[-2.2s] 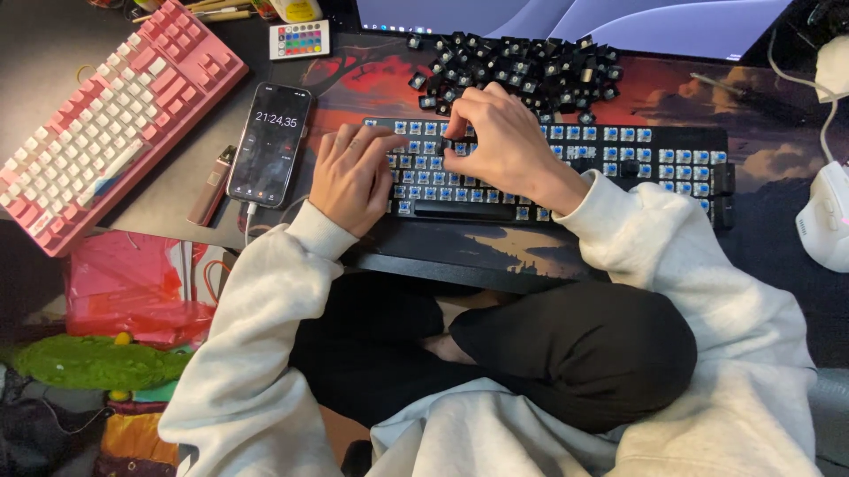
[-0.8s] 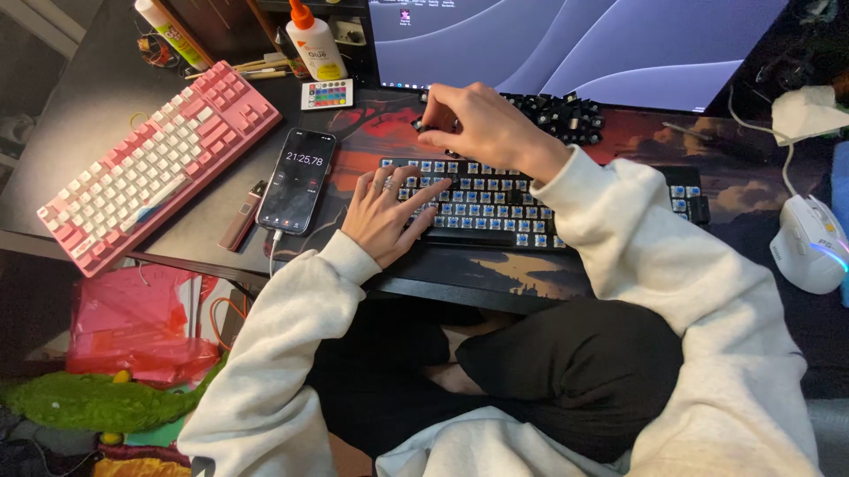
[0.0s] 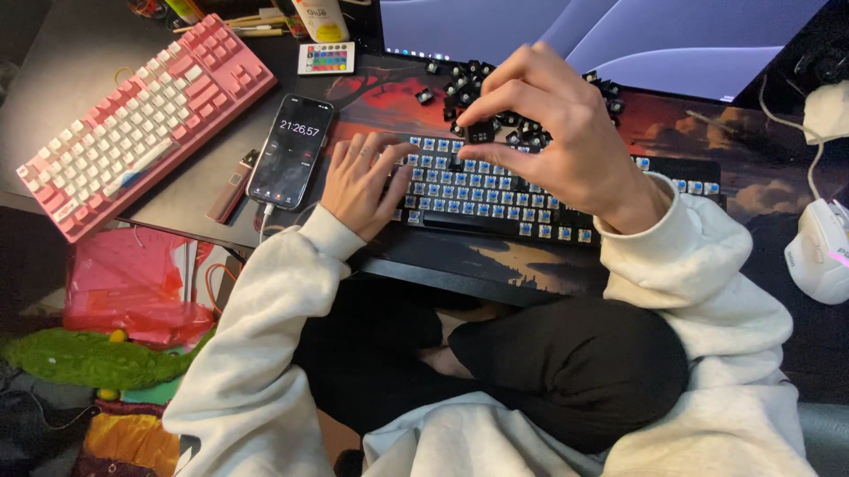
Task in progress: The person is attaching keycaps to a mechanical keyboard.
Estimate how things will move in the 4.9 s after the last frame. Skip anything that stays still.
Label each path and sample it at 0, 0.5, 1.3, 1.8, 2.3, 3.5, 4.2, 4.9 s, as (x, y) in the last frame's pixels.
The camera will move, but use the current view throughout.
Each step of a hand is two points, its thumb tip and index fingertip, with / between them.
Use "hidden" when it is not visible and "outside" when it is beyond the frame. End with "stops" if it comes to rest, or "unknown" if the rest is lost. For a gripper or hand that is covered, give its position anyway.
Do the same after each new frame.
black modifier keycap: (480, 133) (436, 165) (388, 197) (389, 197) (388, 196) (391, 201) (396, 193) (396, 193)
left hand: (407, 170)/(412, 148) (371, 160)/(384, 148) (372, 160)/(379, 152) (372, 163)/(382, 156) (375, 161)/(382, 159) (378, 163)/(382, 165) (391, 168)/(390, 156) (404, 182)/(395, 158)
right hand: (463, 164)/(468, 116) (437, 182)/(422, 165) (399, 227)/(389, 202) (401, 230)/(400, 214) (404, 227)/(394, 214) (401, 231)/(406, 219) (536, 97)/(539, 92) (523, 105)/(539, 92)

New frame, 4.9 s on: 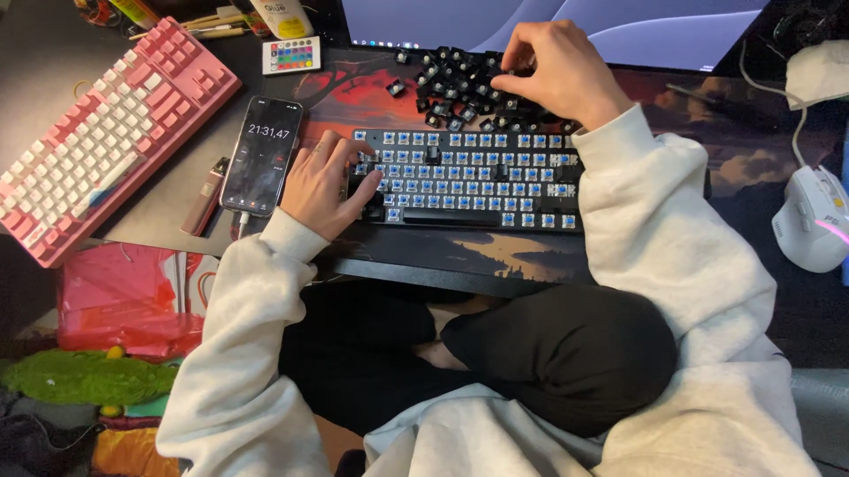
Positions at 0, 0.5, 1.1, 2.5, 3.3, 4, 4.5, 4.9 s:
wide black keycap: (515, 73) (474, 78) (396, 180) (369, 202) stops
black keycap: hidden hidden hidden hidden (547, 62) (529, 58) (775, 161) (729, 225)
left hand: (378, 177)/(366, 153) (383, 187)/(370, 154) (350, 187)/(359, 157) (382, 207)/(367, 162) (391, 211)/(373, 158) (390, 214)/(371, 161) (400, 213)/(388, 162) (405, 212)/(395, 163)
right hand: (496, 84)/(512, 68) (463, 99)/(465, 65) (396, 197)/(383, 179) (419, 174)/(418, 160) (537, 69)/(547, 51) (527, 78)/(511, 50) (739, 189)/(774, 162) (708, 240)/(733, 227)

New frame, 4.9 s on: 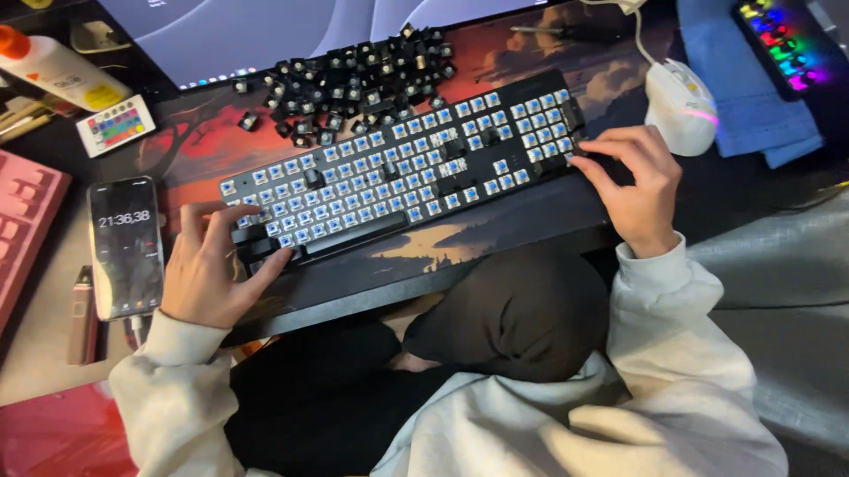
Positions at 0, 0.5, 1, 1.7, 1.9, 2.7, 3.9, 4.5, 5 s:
black keycap: hidden hidden hidden hidden (388, 67) (507, 31) (550, 97) (549, 91) (541, 100)
right hand: (574, 162)/(587, 144) (579, 173)/(580, 158) (578, 171)/(577, 159) (475, 137)/(472, 117) (398, 103)/(391, 96) (503, 40)/(493, 17) (546, 113)/(551, 87) (547, 105)/(541, 86) (546, 105)/(544, 87)

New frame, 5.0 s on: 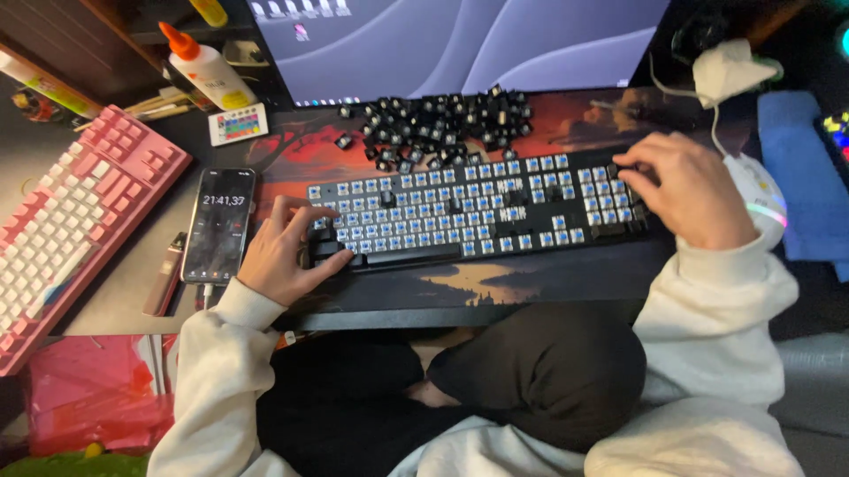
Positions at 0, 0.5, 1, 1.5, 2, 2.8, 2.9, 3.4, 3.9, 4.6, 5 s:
square black keycap: hidden hidden hidden hidden (507, 128) (506, 130) (506, 131) (504, 149) (538, 155) (579, 169) (573, 222)
right hand: (620, 175)/(622, 160) (621, 178)/(617, 160) (616, 175)/(617, 159) (616, 172)/(624, 168) (507, 137)/(508, 115) (503, 131)/(506, 123) (500, 133)/(500, 122) (514, 146)/(503, 119) (559, 159)/(547, 142) (596, 180)/(584, 161) (577, 233)/(568, 211)

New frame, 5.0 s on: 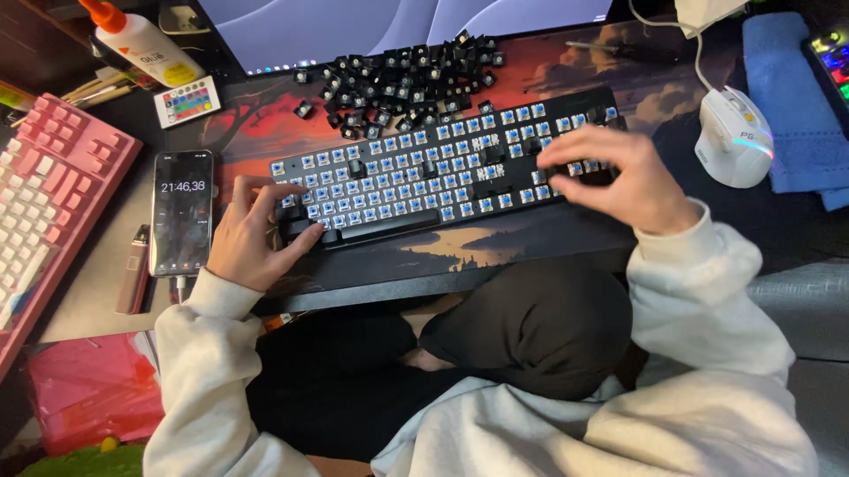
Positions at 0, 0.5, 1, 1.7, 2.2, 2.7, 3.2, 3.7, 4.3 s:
square black keycap: (552, 172) (564, 185) (557, 185) (555, 188) (564, 191) stops
small black keycap: hidden hidden hidden hidden (471, 104) (496, 91) (593, 164) stops
right hand: (556, 183)/(545, 160) (570, 197)/(560, 176) (567, 200)/(560, 179) (566, 199)/(560, 181) (471, 106)/(475, 96) (505, 103)/(498, 82) (601, 173)/(604, 152) (592, 173)/(590, 154) (587, 171)/(600, 111)

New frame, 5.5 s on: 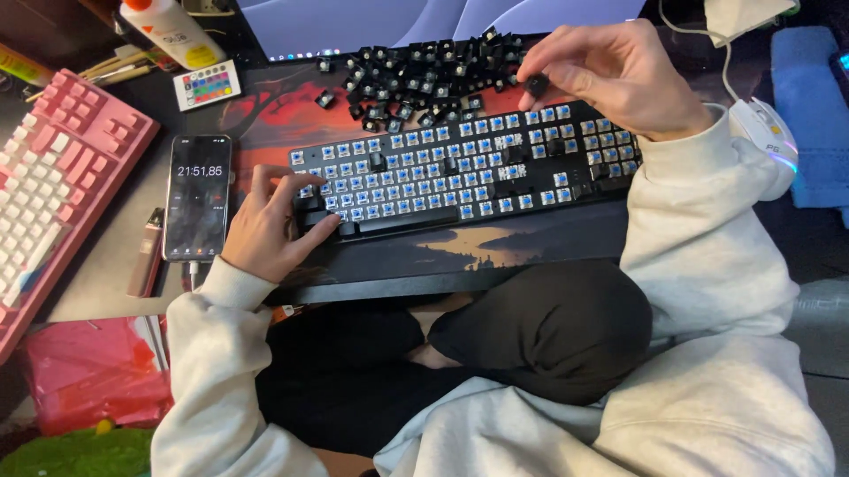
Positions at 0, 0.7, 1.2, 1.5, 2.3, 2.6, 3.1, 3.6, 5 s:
small black keycap: (536, 86) (615, 116) (616, 142) (610, 143) (604, 141) hidden hidden hidden hidden
wide black keycap: hidden hidden hidden hidden hidden hidden (490, 73) (501, 95) (508, 153)
right hand: (554, 69)/(531, 63) (615, 129)/(614, 104) (619, 151)/(620, 127) (616, 150)/(620, 132) (609, 149)/(619, 148) (562, 97)/(569, 82) (483, 86)/(487, 67) (501, 114)/(501, 67) (506, 171)/(508, 137)

